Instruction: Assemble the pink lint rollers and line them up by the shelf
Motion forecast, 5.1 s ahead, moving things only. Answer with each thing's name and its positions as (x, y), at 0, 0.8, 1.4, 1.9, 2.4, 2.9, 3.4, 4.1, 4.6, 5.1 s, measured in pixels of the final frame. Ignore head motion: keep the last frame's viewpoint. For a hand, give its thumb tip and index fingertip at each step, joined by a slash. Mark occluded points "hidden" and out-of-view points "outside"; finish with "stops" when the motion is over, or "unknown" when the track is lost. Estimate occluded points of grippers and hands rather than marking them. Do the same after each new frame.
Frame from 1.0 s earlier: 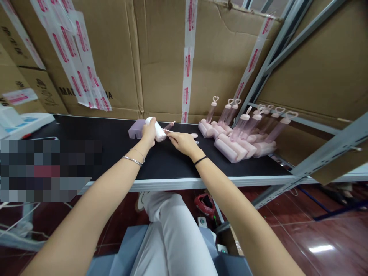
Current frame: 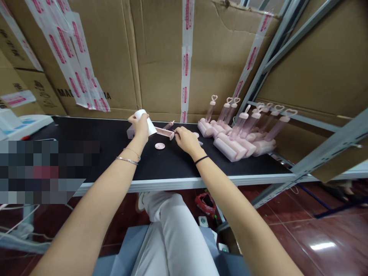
white adhesive roll: hidden (144, 123) (145, 133) (144, 130) (144, 131) (144, 131) (133, 130) (128, 130) stops
pink roller bracket: (164, 133) (182, 122) (174, 136) (194, 122) (194, 124) (199, 114) (187, 122) (176, 124) (169, 128) (171, 130)
pink handle with heart loop: (168, 126) (173, 127) (176, 128) (181, 129) (188, 130) (204, 129) hidden hidden hidden hidden
round pink end cap: (160, 146) (160, 146) (160, 146) (160, 146) (160, 146) (160, 146) (147, 136) (143, 134) stops
round pink end cap: (196, 135) (196, 135) (196, 135) (196, 135) (196, 135) (194, 134) (158, 130) (147, 128) stops
right hand: (176, 135)/(173, 134) (196, 127)/(194, 126) (189, 137)/(186, 136) (209, 129)/(205, 127) (208, 125)/(209, 128) (218, 121)/(218, 123) (204, 124)/(205, 126) (192, 127)/(193, 128) (177, 134)/(177, 137) (175, 137)/(175, 139)

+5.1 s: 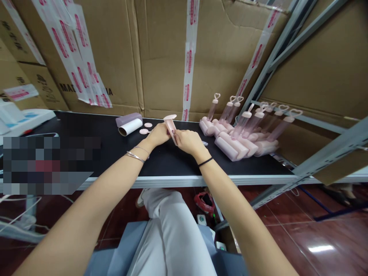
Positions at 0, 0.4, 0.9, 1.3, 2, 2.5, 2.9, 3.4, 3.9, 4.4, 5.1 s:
pink roller bracket: (171, 128) (175, 129) (176, 129) (173, 132) (148, 121) (139, 116) (144, 118) stops
pink handle with heart loop: hidden (151, 133) (151, 135) (138, 134) (129, 134) stops
pink roller frame with heart handle: (209, 117) (209, 117) (209, 117) (209, 117) (209, 116) (208, 115) (203, 117) (187, 119) (195, 113) (196, 112) (175, 129)
white adhesive roll: hidden hidden hidden hidden hidden hidden hidden (179, 129) (184, 114) (184, 115) (182, 122)
translucent purple roller cover: (206, 127) (206, 127) (206, 127) (206, 127) (204, 126) (203, 125) (198, 128) (178, 129) (172, 117) (167, 127) (148, 126)
thin metal tool: (205, 143) (205, 143) (195, 134) (189, 129) hidden hidden hidden hidden hidden hidden hidden
left hand: (171, 133)/(172, 135) (171, 136)/(171, 136) (171, 132)/(170, 128) (158, 131)/(157, 124) (160, 132)/(163, 132) (153, 129)/(153, 128) (172, 126)/(174, 128) (178, 133)/(175, 135) (175, 122)/(170, 120) (168, 131)/(162, 122) (163, 111)/(173, 112)
right hand: (175, 135)/(175, 137) (179, 138)/(177, 139) (180, 136)/(179, 137) (192, 135)/(190, 132) (211, 129)/(209, 121) (203, 125)/(210, 122) (199, 126)/(205, 125) (182, 125)/(187, 131) (191, 113)/(195, 125) (191, 111)/(194, 124) (181, 123)/(180, 130)

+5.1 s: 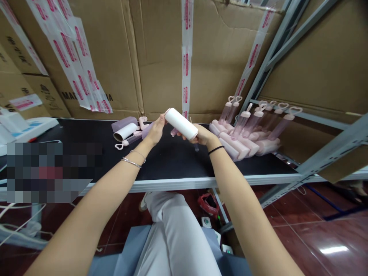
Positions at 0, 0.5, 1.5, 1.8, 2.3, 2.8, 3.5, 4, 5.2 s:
pink roller frame with heart handle: (175, 132) (177, 130) (175, 136) (174, 135) (169, 136) (160, 148) stops
white adhesive roll: (181, 124) (184, 130) (181, 134) (181, 134) (183, 129) (180, 127) (172, 130) (173, 131) (160, 123)
thin metal tool: hidden (191, 121) hidden hidden (200, 116) (194, 117) (181, 126) (181, 127) (171, 135)
left hand: (162, 114)/(172, 115) (171, 116)/(176, 115) (175, 122)/(177, 122) (175, 123)/(178, 121) (169, 120)/(174, 119) (184, 134)/(179, 114) (170, 138)/(174, 120) (171, 139)/(174, 122) (164, 120)/(157, 120)
right hand: (180, 125)/(180, 133) (180, 125)/(185, 132) (175, 132)/(174, 124) (176, 132)/(175, 123) (183, 125)/(181, 117) (179, 119)/(182, 121) (182, 128)/(181, 131) (184, 129)/(181, 131) (175, 137)/(170, 139)

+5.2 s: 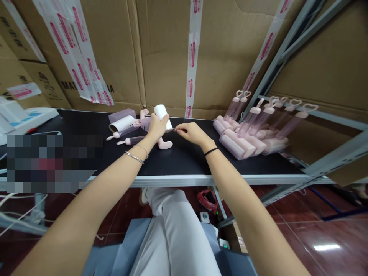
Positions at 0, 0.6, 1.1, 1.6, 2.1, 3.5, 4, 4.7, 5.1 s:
pink roller frame with heart handle: (161, 143) (161, 143) (161, 143) (161, 143) (161, 143) hidden (171, 124) stops
white adhesive roll: (163, 117) (163, 118) (163, 118) (165, 116) (171, 113) (190, 125) (199, 125) stops
thin metal tool: (174, 130) (173, 129) (174, 130) (180, 125) (187, 120) hidden hidden (208, 138) (208, 138)
left hand: (166, 114)/(160, 114) (167, 114)/(160, 114) (166, 115)/(159, 113) (169, 116)/(160, 110) (173, 122)/(169, 109) unknown
right hand: (177, 132)/(173, 134) (178, 129)/(173, 131) (177, 132)/(172, 134) (183, 126)/(179, 130) (185, 124)/(183, 126) (194, 124)/(195, 128) (173, 125)/(175, 133) (175, 129)/(177, 134) (170, 132)/(177, 133)

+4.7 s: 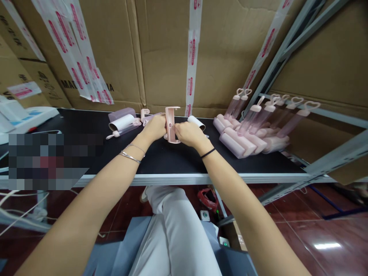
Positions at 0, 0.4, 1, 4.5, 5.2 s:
pink roller frame with heart handle: (171, 125) (171, 124) (173, 129) hidden (161, 115)
thin metal tool: (206, 136) (206, 136) (206, 136) (173, 126) (174, 120)
right hand: (174, 128)/(177, 132) (170, 131)/(177, 131) (179, 134)/(178, 136) (179, 127)/(179, 130) (178, 122)/(178, 125)

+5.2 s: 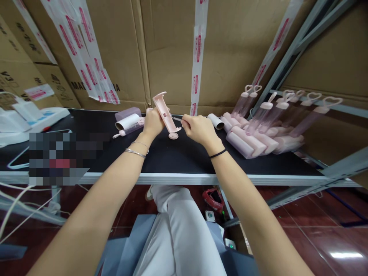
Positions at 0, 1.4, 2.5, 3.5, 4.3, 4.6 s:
pink roller frame with heart handle: (166, 114) (169, 125) stops
thin metal tool: (178, 119) (178, 130) stops
left hand: (166, 115)/(168, 112) (166, 123)/(169, 122) (168, 124)/(171, 124) (172, 130)/(169, 126) (167, 127)/(168, 125) (167, 126)/(167, 126)
right hand: (182, 121)/(183, 124) (183, 132)/(184, 134) (184, 133)/(183, 131) stops

